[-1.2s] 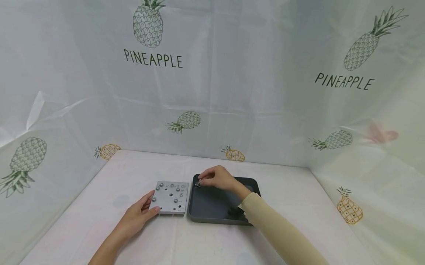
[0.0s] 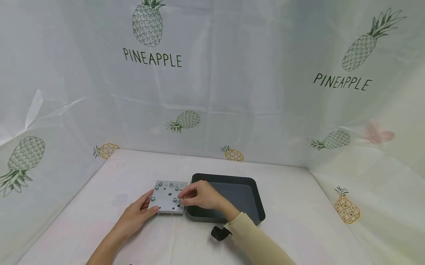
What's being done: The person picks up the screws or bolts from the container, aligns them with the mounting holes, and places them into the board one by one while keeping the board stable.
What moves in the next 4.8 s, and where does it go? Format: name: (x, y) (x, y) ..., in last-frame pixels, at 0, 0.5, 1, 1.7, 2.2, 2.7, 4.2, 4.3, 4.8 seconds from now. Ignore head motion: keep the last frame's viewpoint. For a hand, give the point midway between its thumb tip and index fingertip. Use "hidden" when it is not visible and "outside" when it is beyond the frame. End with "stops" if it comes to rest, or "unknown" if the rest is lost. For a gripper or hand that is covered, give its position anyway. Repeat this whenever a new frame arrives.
right hand: (180, 204) (178, 206) (177, 207) (184, 198) (197, 182) (196, 183) (196, 189) stops

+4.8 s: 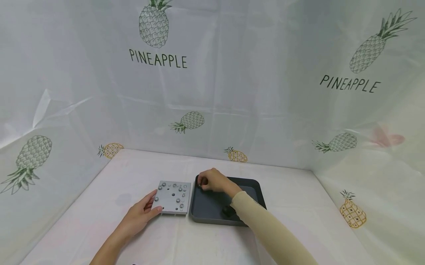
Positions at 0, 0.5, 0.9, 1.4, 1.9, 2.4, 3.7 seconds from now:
short silver bolt: (200, 187) (201, 187) (202, 188) (194, 187) (182, 186) (169, 185) (168, 188)
right hand: (201, 189) (201, 189) (201, 190) (194, 191) (181, 190) (168, 188) (188, 182)

